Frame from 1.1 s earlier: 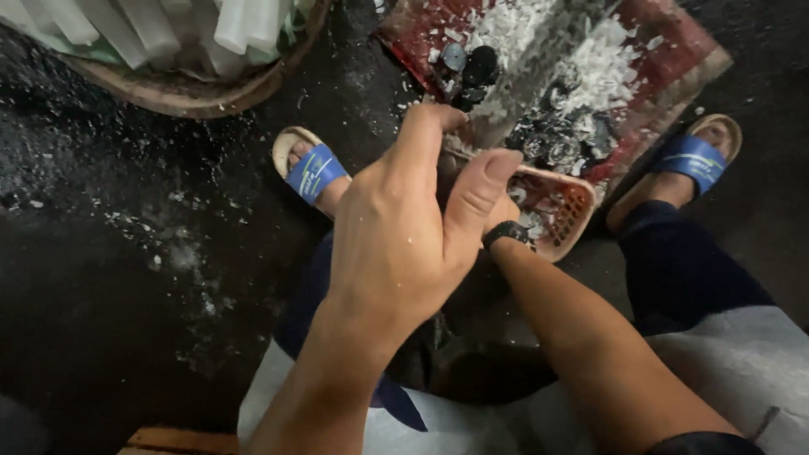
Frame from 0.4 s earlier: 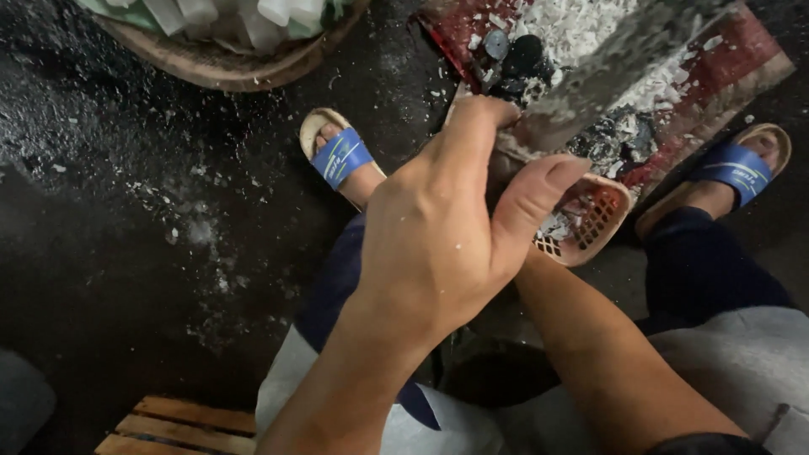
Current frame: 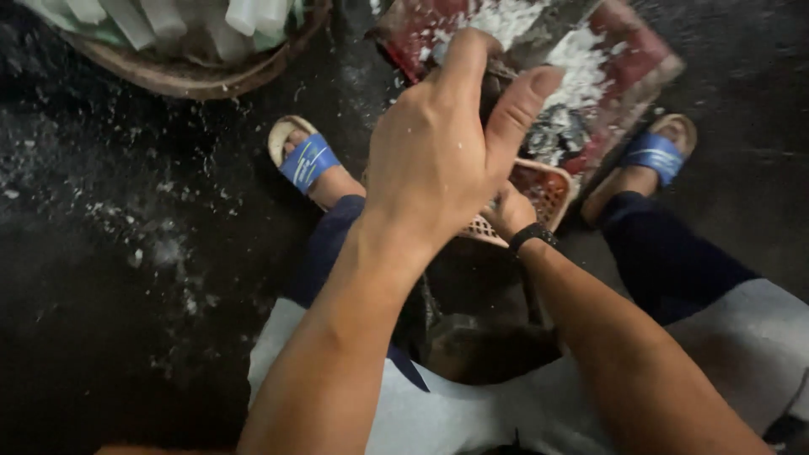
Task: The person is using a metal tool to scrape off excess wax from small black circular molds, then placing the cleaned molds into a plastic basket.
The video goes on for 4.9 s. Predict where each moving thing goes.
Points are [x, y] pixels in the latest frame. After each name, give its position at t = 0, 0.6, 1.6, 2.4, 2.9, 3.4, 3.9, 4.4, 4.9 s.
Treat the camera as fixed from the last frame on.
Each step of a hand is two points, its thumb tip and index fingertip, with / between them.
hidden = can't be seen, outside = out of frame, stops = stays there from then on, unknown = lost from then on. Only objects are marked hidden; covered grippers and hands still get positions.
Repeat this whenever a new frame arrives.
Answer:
long metal knife: [556, 23] [664, 12] outside [730, 71] [680, 74] [615, 54] [690, 59] [706, 69] [674, 59]
small black circular mold: hidden [589, 164] [730, 53] [740, 77] [651, 86] [625, 91] [685, 63] [705, 73] [650, 80]
left hand: [545, 97]/[494, 67] [610, 110]/[541, 100] [665, 156]/[611, 142] [636, 148]/[582, 146] [591, 139]/[546, 133] [575, 106]/[528, 124] [625, 124]/[571, 137] [619, 131]/[565, 125] [589, 116]/[547, 111]
right hand: [474, 204]/[489, 188] [631, 115]/[560, 130] outside outside/[735, 58] [752, 58]/[681, 126] [664, 64]/[635, 56] [803, 15]/[679, 9] outside/[688, 25] [694, 50]/[658, 46]

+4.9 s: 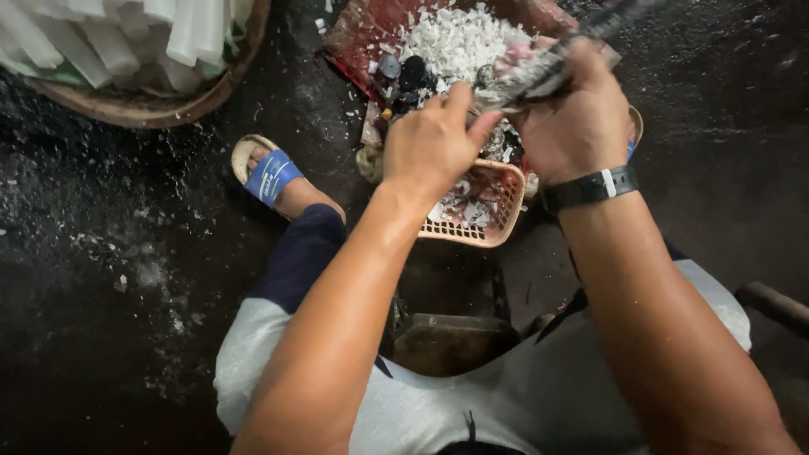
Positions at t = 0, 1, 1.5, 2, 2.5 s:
long metal knife: [562, 53] [534, 44] [527, 42] [540, 46] [571, 57]
small black circular mold: [546, 73] [563, 43] [549, 51] [558, 48] [559, 54]
left hand: [495, 111]/[464, 110] [492, 99]/[468, 120] [497, 93]/[468, 117] [503, 101]/[469, 108] [521, 122]/[489, 129]
right hand: [577, 44]/[547, 42] [559, 55]/[558, 39] [563, 67]/[574, 41] [560, 50]/[554, 16] [663, 13]/[579, 14]

